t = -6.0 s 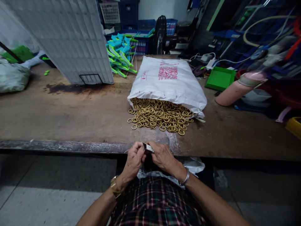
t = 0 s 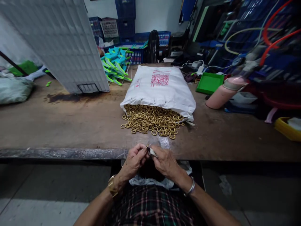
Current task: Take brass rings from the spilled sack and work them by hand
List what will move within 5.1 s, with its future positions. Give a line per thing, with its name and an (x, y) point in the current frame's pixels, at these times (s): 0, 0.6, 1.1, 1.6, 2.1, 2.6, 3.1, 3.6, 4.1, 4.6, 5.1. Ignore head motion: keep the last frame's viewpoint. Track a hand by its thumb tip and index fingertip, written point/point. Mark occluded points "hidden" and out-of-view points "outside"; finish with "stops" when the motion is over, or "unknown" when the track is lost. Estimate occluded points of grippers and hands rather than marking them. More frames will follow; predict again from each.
small knife with white-wrapped handle: (151, 151) (150, 151) (147, 149) (145, 151) (147, 137) (146, 132) (158, 137) (152, 137) (157, 138) (153, 139) (152, 139)
handful of brass rings: (147, 151) (146, 150) (142, 149) (141, 150) (137, 156) (128, 159) hidden hidden hidden hidden hidden
handful of brass rings: hidden hidden hidden hidden hidden hidden (149, 137) (148, 138) (150, 139) (147, 142) (144, 142)
left hand: (147, 148)/(146, 153) (147, 149)/(146, 155) (142, 147)/(142, 154) (141, 149)/(140, 155) (137, 151)/(141, 160) (129, 147)/(131, 151) (141, 142)/(138, 146) (143, 142)/(140, 146) (147, 139)/(145, 142) (146, 139)/(146, 137) (145, 139)/(144, 144)
right hand: (155, 155)/(150, 155) (155, 156)/(149, 154) (151, 153)/(146, 153) (150, 156)/(145, 157) (149, 140)/(145, 138) (146, 134)/(146, 131) (156, 138)/(154, 139) (150, 138)/(150, 137) (153, 139)/(154, 142) (150, 141)/(147, 139) (148, 140)/(146, 139)

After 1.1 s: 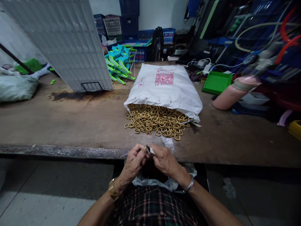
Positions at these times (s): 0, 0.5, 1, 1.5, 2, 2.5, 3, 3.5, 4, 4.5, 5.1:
small knife with white-wrapped handle: (151, 150) (150, 152) (151, 137) (150, 132) (162, 138) (156, 137) (162, 139) (158, 140) (156, 140) stops
handful of brass rings: (146, 150) (145, 151) (142, 158) (132, 159) hidden hidden hidden hidden hidden hidden hidden
handful of brass rings: hidden hidden hidden hidden (153, 138) (152, 139) (154, 139) (151, 143) (149, 142) (149, 141) (149, 143)
left hand: (147, 148)/(146, 155) (146, 150)/(144, 156) (141, 153)/(146, 162) (133, 147)/(135, 152) (145, 143)/(142, 147) (147, 143)/(145, 146) (152, 140)/(149, 143) (150, 140)/(151, 138) (149, 140)/(149, 144) stops
right hand: (155, 154)/(150, 154) (154, 158)/(149, 157) (153, 141)/(149, 139) (150, 134)/(150, 131) (160, 138)/(158, 140) (154, 139)/(154, 137) (157, 139)/(158, 143) (154, 142)/(151, 140) (152, 141)/(150, 140) (151, 136)/(151, 142) (151, 137)/(152, 142)

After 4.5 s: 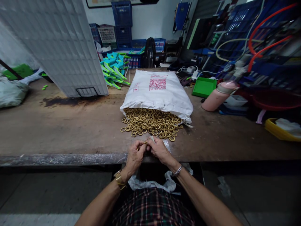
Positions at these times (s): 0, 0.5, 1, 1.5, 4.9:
small knife with white-wrapped handle: (153, 140) (152, 140) (147, 145) (148, 146) (181, 139)
left hand: (147, 144)/(148, 146) (146, 144)/(146, 147) (144, 143)/(143, 145) (144, 144)/(144, 148) (127, 127)/(130, 135)
right hand: (147, 139)/(148, 145) (147, 140)/(148, 144) (150, 149)/(146, 148) (151, 150)/(146, 147) (174, 136)/(173, 138)

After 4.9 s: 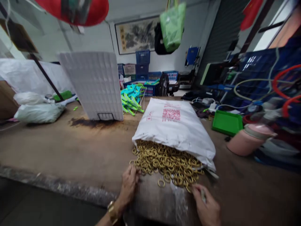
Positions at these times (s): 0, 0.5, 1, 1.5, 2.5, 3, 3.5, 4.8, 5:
small knife with white-wrapped handle: (203, 196) (170, 188) (172, 184) (167, 183) (161, 187) (168, 184) hidden (167, 186) (167, 183)
handful of brass rings: hidden (156, 198) (160, 187) (158, 185) (156, 187) (155, 187) (153, 189) (153, 188) (155, 188)
left hand: (137, 166)/(139, 175) (159, 184)/(163, 193) (160, 183)/(161, 189) (159, 184)/(159, 192) (156, 186)/(156, 192) (152, 179)/(154, 189) (152, 183)/(151, 189) (151, 181)/(150, 184) (155, 187)/(154, 189)
right hand: (193, 188)/(191, 190) (163, 185)/(160, 196) (165, 181)/(162, 181) (159, 180)/(160, 188) (167, 195)/(157, 188) (160, 181)/(158, 188) unknown

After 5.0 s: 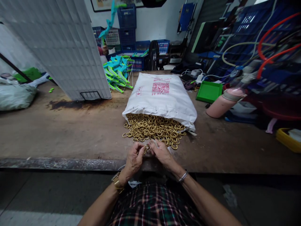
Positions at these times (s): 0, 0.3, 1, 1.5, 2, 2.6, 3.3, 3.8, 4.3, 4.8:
small knife with white-wrapped handle: (156, 144) (153, 144) (153, 146) (152, 145) (149, 152) (152, 149) (153, 148) (150, 148) (150, 150) (150, 147)
handful of brass rings: (146, 149) (146, 151) (145, 152) (146, 152) (144, 152) (145, 156) (141, 158) (140, 160) stops
left hand: (146, 148)/(146, 149) (146, 147)/(145, 150) (146, 148)/(145, 151) (147, 150)/(146, 152) (146, 150)/(144, 151) (147, 155)/(146, 156) (142, 150)/(141, 154) (143, 151)/(142, 156) (144, 152)/(144, 151) (143, 153)/(143, 154)
right hand: (149, 142)/(151, 149) (148, 144)/(149, 150) (146, 145)/(147, 149) (146, 145)/(147, 150) (153, 157)/(148, 156) (153, 153)/(150, 153) (146, 149)/(146, 152) (145, 149)/(144, 151) (142, 151)/(142, 153) (144, 149)/(144, 154)

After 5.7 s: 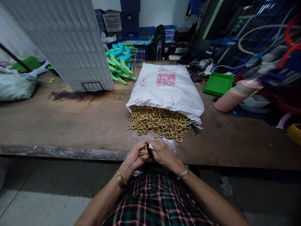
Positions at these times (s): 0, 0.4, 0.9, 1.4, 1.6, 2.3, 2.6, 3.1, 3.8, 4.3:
small knife with white-wrapped handle: (150, 146) (156, 140) (155, 139) (157, 142) (156, 145) (159, 151) (159, 153) (154, 156) (153, 158) (164, 141)
handful of brass rings: (143, 150) (145, 153) (138, 154) hidden hidden hidden hidden hidden hidden hidden
handful of brass rings: hidden hidden hidden (153, 144) (150, 148) (151, 155) (151, 155) (150, 157) (150, 158) (152, 175)
left hand: (147, 143)/(143, 145) (148, 146)/(145, 146) (141, 143)/(142, 146) (148, 145)/(146, 146) (150, 146)/(150, 147) (152, 155)/(151, 159) (151, 155)/(150, 159) (151, 155)/(149, 158) (151, 156)/(148, 161) (155, 174)/(152, 180)
right hand: (154, 150)/(150, 150) (158, 144)/(155, 143) (155, 141)/(155, 137) (156, 144)/(155, 143) (152, 146)/(153, 147) (153, 150)/(154, 155) (155, 153)/(155, 158) (157, 161)/(153, 160) (157, 163)/(152, 162) (164, 144)/(162, 142)

